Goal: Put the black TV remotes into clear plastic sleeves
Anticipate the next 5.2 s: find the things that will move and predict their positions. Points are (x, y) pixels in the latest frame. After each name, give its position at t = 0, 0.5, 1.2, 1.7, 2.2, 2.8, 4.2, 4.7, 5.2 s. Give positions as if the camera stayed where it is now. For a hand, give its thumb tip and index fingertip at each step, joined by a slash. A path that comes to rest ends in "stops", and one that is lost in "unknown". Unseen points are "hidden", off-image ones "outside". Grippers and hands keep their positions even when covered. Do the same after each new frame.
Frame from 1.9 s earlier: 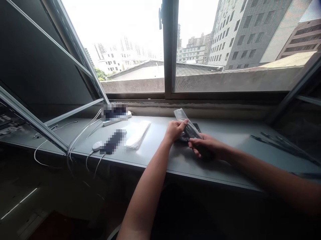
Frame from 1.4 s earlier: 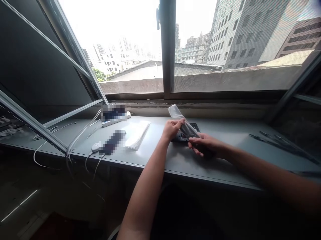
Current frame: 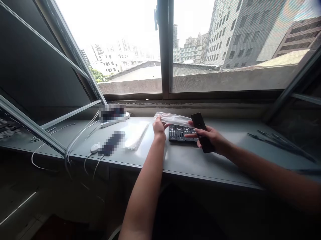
black TV remote: (202, 133) (202, 132) (202, 134) (202, 135) (201, 135) (202, 135) (197, 126) (201, 123) (202, 124)
clear plastic sleeve: (174, 119) (172, 120) (167, 117) (149, 112) (137, 127) (142, 131) (138, 133) stops
left hand: (160, 114)/(165, 115) (151, 117)/(156, 115) (166, 117)/(161, 116) (147, 111)/(143, 108) (138, 124)/(137, 121) (148, 132)/(140, 118) (160, 109)/(168, 114) (157, 109)/(167, 115) (156, 110)/(165, 116)
right hand: (194, 130)/(189, 123) (194, 130)/(188, 124) (193, 132)/(186, 125) (193, 132)/(186, 127) (194, 132)/(186, 127) (195, 131)/(187, 127) (199, 122)/(194, 125) (197, 123)/(198, 124) (202, 120)/(195, 121)

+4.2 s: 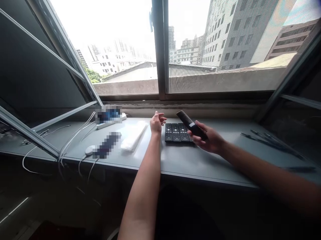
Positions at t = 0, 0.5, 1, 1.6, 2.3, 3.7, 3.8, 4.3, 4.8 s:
black TV remote: (192, 126) (196, 124) (197, 125) (193, 126) (194, 129) (189, 141) (189, 142) (191, 141) (195, 120)
right hand: (194, 122)/(190, 125) (193, 124)/(193, 125) (197, 121)/(190, 122) (195, 124)/(188, 124) (193, 124)/(186, 127) (187, 137)/(183, 135) (187, 137)/(183, 132) (187, 138)/(182, 132) (193, 126)/(192, 121)

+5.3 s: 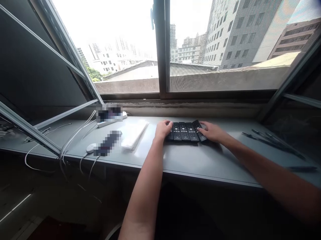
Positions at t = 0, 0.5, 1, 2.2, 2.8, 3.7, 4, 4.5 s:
clear plastic sleeve: (135, 133) (135, 133) (135, 133) (135, 133) (135, 133) (167, 107) (179, 120) (171, 117)
left hand: (173, 121)/(172, 124) (183, 129)/(181, 126) (183, 129)/(181, 125) (166, 119)/(159, 116) (157, 120)/(147, 120) (168, 113)/(156, 102) (182, 121)/(182, 109) (162, 115)/(161, 107)
right hand: (198, 128)/(200, 122) (187, 136)/(186, 128) (185, 142)/(185, 127) (193, 127)/(190, 123) (193, 127)/(189, 124) (191, 128)/(188, 121) (187, 135)/(185, 124) (191, 128)/(192, 128)

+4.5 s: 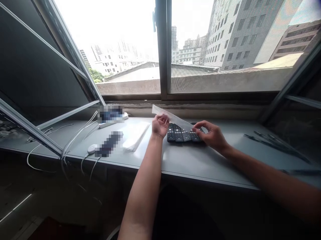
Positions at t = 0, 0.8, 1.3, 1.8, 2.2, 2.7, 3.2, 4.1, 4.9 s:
clear plastic sleeve: (173, 118) (173, 123) (172, 121) (172, 120) (172, 120) (173, 120) (177, 121) (177, 123) (176, 123)
left hand: (164, 116)/(162, 108) (184, 122)/(185, 121) (181, 121)/(183, 121) (181, 119)/(183, 119) (181, 119)/(182, 118) (183, 120)/(185, 120) (178, 116)/(183, 118) (166, 115)/(171, 113) (159, 114)/(165, 111)
right hand: (193, 129)/(194, 129) (197, 128)/(195, 128) (195, 129)/(190, 123) (194, 130)/(191, 128) (194, 130)/(191, 124) (193, 132)/(187, 124) (191, 135)/(184, 126) (187, 143)/(182, 125) (187, 144)/(181, 130)

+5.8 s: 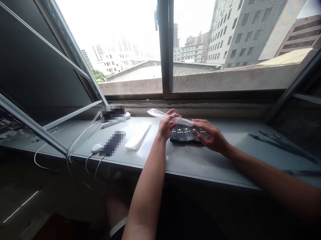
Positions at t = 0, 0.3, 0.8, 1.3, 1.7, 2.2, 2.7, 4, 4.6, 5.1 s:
black TV remote: (203, 133) (202, 130) (205, 122) (205, 121) (205, 121) (207, 126) (206, 125) (204, 123) stops
clear plastic sleeve: (171, 117) (164, 118) (166, 118) stops
left hand: (176, 114)/(174, 109) (165, 112)/(163, 109) (167, 113)/(167, 109) (166, 112)/(169, 111) stops
right hand: (194, 133)/(188, 124) (198, 129)/(197, 122) (202, 124)/(203, 122) (206, 118)/(201, 119) (207, 117)/(199, 118) (206, 119)/(198, 118) (205, 120)/(198, 120) (205, 120)/(198, 118) (206, 121)/(198, 118) (206, 119)/(201, 118)

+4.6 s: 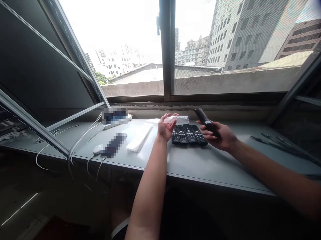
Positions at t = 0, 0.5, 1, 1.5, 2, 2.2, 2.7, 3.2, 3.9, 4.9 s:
black TV remote: (208, 125) (206, 125) (206, 124) (206, 124) (200, 124) (205, 120) (203, 132) (203, 134) (198, 126) (199, 132)
left hand: (166, 114)/(169, 112) (167, 114)/(170, 112) (166, 114)/(169, 112) (166, 114)/(170, 113) (166, 114)/(170, 113) (166, 114)/(169, 113) (166, 114)/(170, 113) (167, 114)/(170, 113) (160, 115)/(165, 113) (161, 114)/(166, 113)
right hand: (208, 123)/(200, 120) (208, 121)/(203, 120) (207, 121)/(199, 120) (207, 122)/(200, 121) (202, 126)/(200, 122) (201, 128)/(201, 122) (199, 132)/(199, 128) (196, 135)/(198, 130) (199, 126)/(195, 126) (200, 130)/(196, 130)

